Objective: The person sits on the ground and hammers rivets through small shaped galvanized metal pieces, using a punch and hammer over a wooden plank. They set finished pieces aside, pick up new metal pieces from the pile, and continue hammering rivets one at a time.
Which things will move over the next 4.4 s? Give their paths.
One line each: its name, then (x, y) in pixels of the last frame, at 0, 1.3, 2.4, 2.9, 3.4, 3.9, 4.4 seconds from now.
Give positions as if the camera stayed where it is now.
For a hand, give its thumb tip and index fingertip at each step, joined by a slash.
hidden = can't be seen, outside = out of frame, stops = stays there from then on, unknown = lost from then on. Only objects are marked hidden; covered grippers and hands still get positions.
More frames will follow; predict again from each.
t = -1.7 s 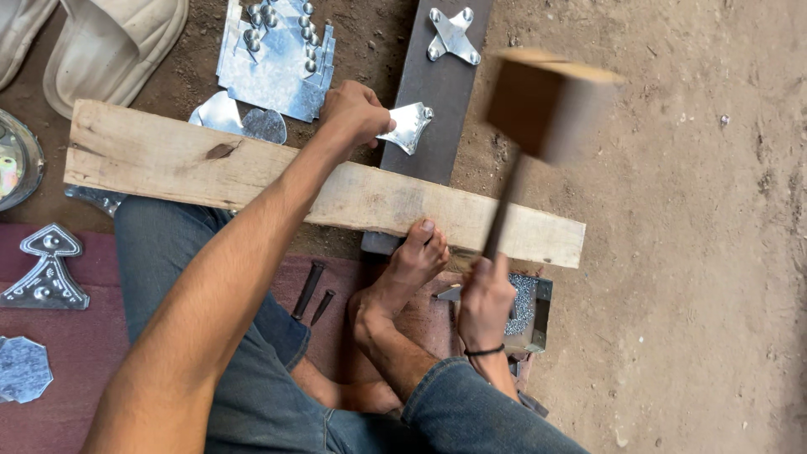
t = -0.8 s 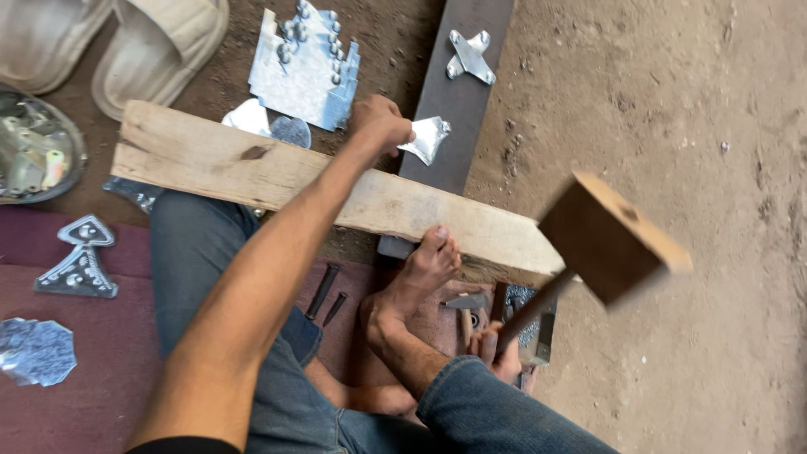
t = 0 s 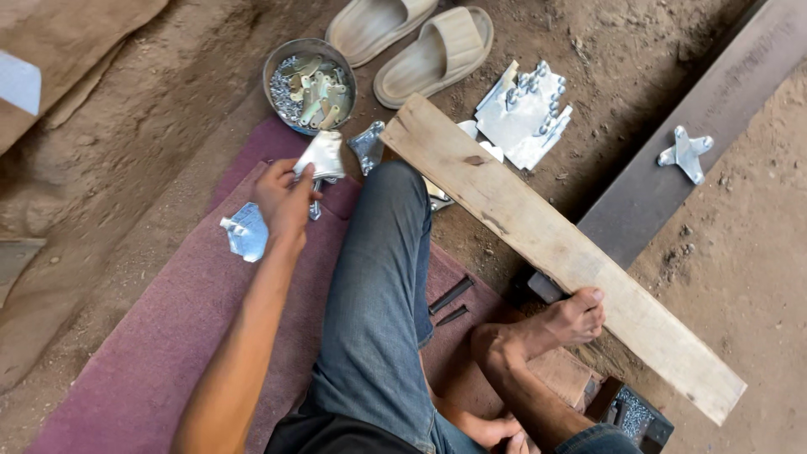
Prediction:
wooden mallet: hidden hidden (512, 386) (685, 302) (656, 251) outside (668, 275)
diamond-shaped metal piece with two studs: (687, 155) (687, 155) (614, 207) (615, 222) stops
left hand: (316, 165)/(310, 161) (411, 109)/(395, 125) (615, 202)/(621, 172) (608, 255)/(640, 180) (618, 263)/(613, 172) (612, 266)/(607, 174) (607, 265)/(614, 175)
right hand: (586, 309)/(589, 305) (572, 293)/(574, 296) (519, 422)/(523, 417) (617, 385)/(602, 370) (613, 348)/(588, 351) (643, 372)/(610, 364) (612, 360)/(581, 370)

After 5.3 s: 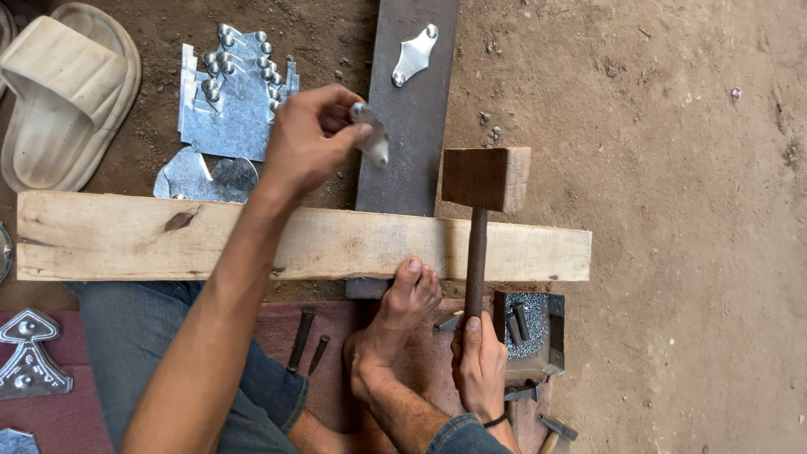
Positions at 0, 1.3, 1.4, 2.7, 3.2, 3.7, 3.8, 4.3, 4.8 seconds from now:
wooden mallet: (482, 209) (492, 159) (561, 162) (521, 152) (471, 168) (495, 352) (474, 377) (418, 388) (434, 388)
diamond-shaped metal piece with two studs: (371, 135) (392, 164) (392, 166) (392, 164) (393, 163) (399, 169) stops
short steel punch: (318, 354) (318, 354) (318, 354) (318, 354) (318, 354) (318, 354) (318, 354) (334, 336) (424, 174)
left hand: (364, 133)/(363, 116) (424, 196)/(353, 116) (422, 196)/(353, 116) (425, 196)/(344, 117) (425, 197)/(345, 116) (364, 216)/(343, 197) (338, 279)/(328, 275) (331, 343)/(326, 334) (423, 186)/(438, 171)
right hand: (476, 315)/(458, 333) (483, 295)/(469, 302) (498, 298)/(479, 302) (480, 284)/(468, 290) (471, 296)/(460, 307) (440, 302)/(448, 299) (403, 267)/(412, 261) (402, 259)/(420, 248) (477, 378)/(495, 359)

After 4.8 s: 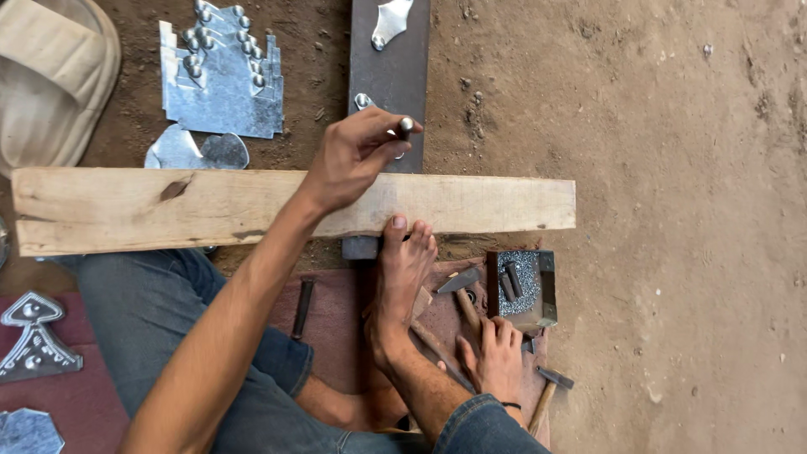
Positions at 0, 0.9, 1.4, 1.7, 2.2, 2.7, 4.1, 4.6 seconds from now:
diamond-shaped metal piece with two studs: (373, 111) (373, 111) (373, 111) (373, 111) (373, 111) (390, 128) (385, 203) (386, 199)
short steel punch: (403, 131) (411, 144) (369, 71) (374, 78) (379, 89) (333, 86) (374, 153) (377, 159)
steel hammer with red grip: (469, 309) (459, 191) (487, 193) (465, 176) (423, 123) (484, 305) (454, 338) (468, 337)
left hand: (404, 146)/(417, 130) (409, 148)/(423, 134) (379, 91)/(385, 73) (381, 89)/(389, 75) (381, 94)/(395, 81) (378, 117)/(335, 94) (399, 195)/(381, 163) (401, 205)/(384, 172)
right hand: (471, 339)/(488, 320) (476, 225)/(462, 244) (484, 237)/(466, 257) (472, 220)/(455, 240) (451, 169)/(439, 190) (466, 319)/(469, 320) (393, 234)/(393, 217) (455, 360)/(469, 346)

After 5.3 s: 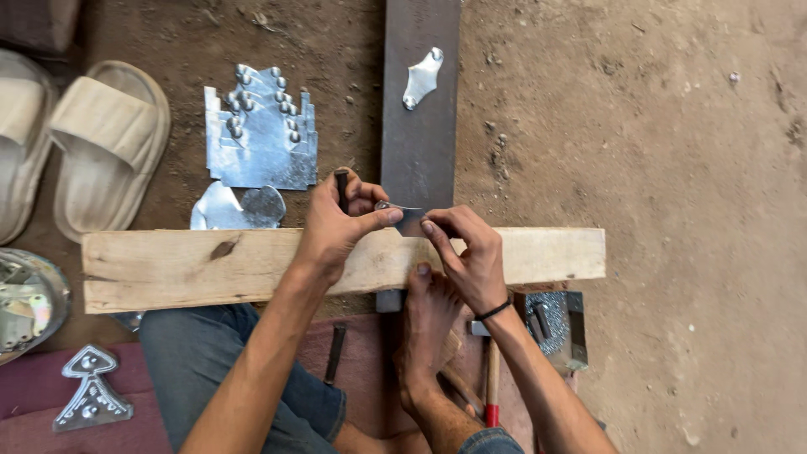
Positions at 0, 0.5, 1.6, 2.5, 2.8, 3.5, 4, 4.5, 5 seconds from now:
diamond-shaped metal piece with two studs: (406, 211) (414, 241) stops
short steel punch: (342, 189) (387, 191) (377, 192) (415, 178) (420, 186) (437, 214) (443, 213) stops
steel hammer with red grip: (492, 372) (492, 372) (492, 372) (453, 279) (463, 284) (504, 283) (546, 270) (596, 253) (605, 351)
left hand: (395, 213)/(356, 195) (408, 220)/(391, 208) (413, 208)/(387, 199) (417, 192)/(427, 177) (420, 197)/(431, 180) (432, 225)/(447, 208) (434, 221)/(451, 205) stops
right hand: (428, 227)/(430, 213) (426, 253)/(430, 231) (470, 272)/(484, 267) (478, 353)/(484, 353) (476, 343)/(479, 350) (493, 354)/(488, 363) (544, 363)/(530, 365) (577, 370)/(561, 367) (609, 391)/(592, 375)

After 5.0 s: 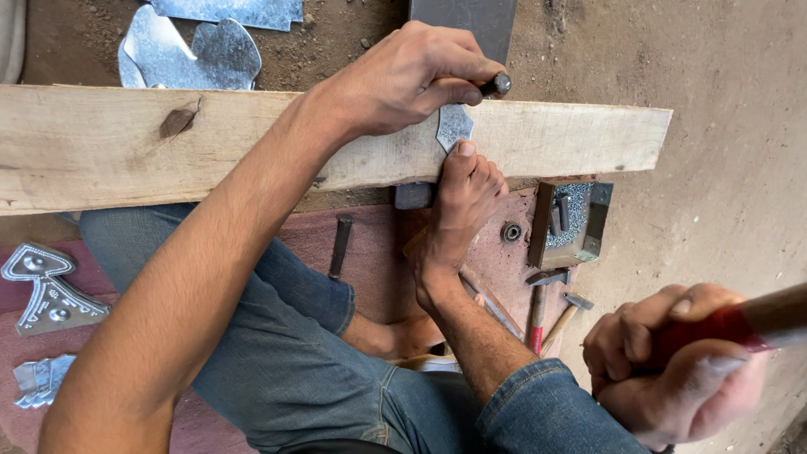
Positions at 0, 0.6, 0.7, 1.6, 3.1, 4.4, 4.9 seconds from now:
short steel punch: (492, 86) (493, 89) (494, 89) (497, 90) (501, 98) (499, 106) (498, 110)
steel hammer with red grip: (772, 320) (749, 274) (672, 157) (722, 245) (704, 206) (722, 269) (615, 178)
left hand: (477, 93)/(500, 75) (477, 95)/(501, 78) (476, 96)/(500, 79) (481, 102)/(501, 83) (486, 109)/(507, 90) (483, 119)/(504, 103) (480, 125)/(503, 107)
right hand: (740, 359)/(683, 317) (650, 302)/(613, 291) (604, 277)/(578, 279) (634, 287)/(600, 281) (620, 277)/(589, 279) (631, 298)/(596, 298) (589, 285)/(571, 293)

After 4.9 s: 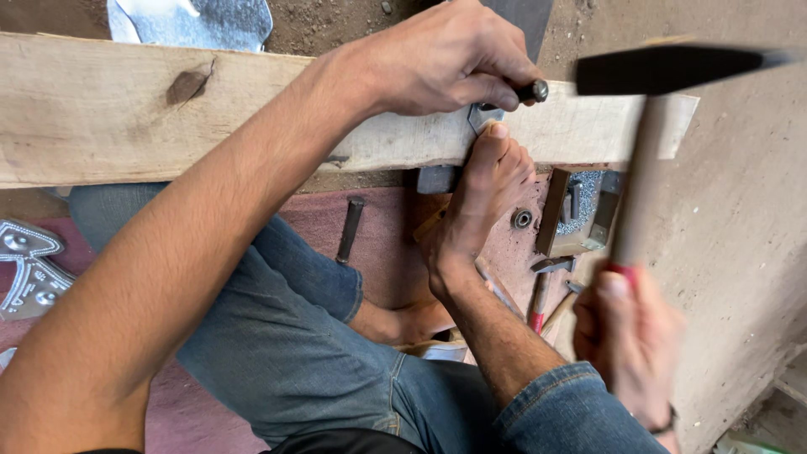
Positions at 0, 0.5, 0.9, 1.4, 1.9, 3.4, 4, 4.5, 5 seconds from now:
short steel punch: (527, 92) (526, 98) (520, 96) (524, 68) (518, 72) (528, 81) (528, 82) (528, 86) (486, 24)
steel hammer with red grip: (643, 170) (740, 251) (593, 181) (594, 190) (702, 185) (730, 183) (757, 320) (752, 275) (547, 177)
left hand: (507, 107)/(532, 89) (509, 110)/(535, 93) (509, 114)/(534, 98) (513, 83)/(548, 57) (501, 79)/(534, 61) (515, 90)/(540, 69) (511, 94)/(536, 74) (509, 97)/(534, 78) (494, 68)/(484, 20)
right hand: (612, 279)/(589, 287) (651, 279)/(617, 294) (600, 279)/(577, 293) (579, 279)/(550, 292) (642, 297)/(602, 290) (475, 160)/(490, 135) (472, 164)/(497, 131) (511, 172)/(533, 152) (538, 248)/(524, 260)

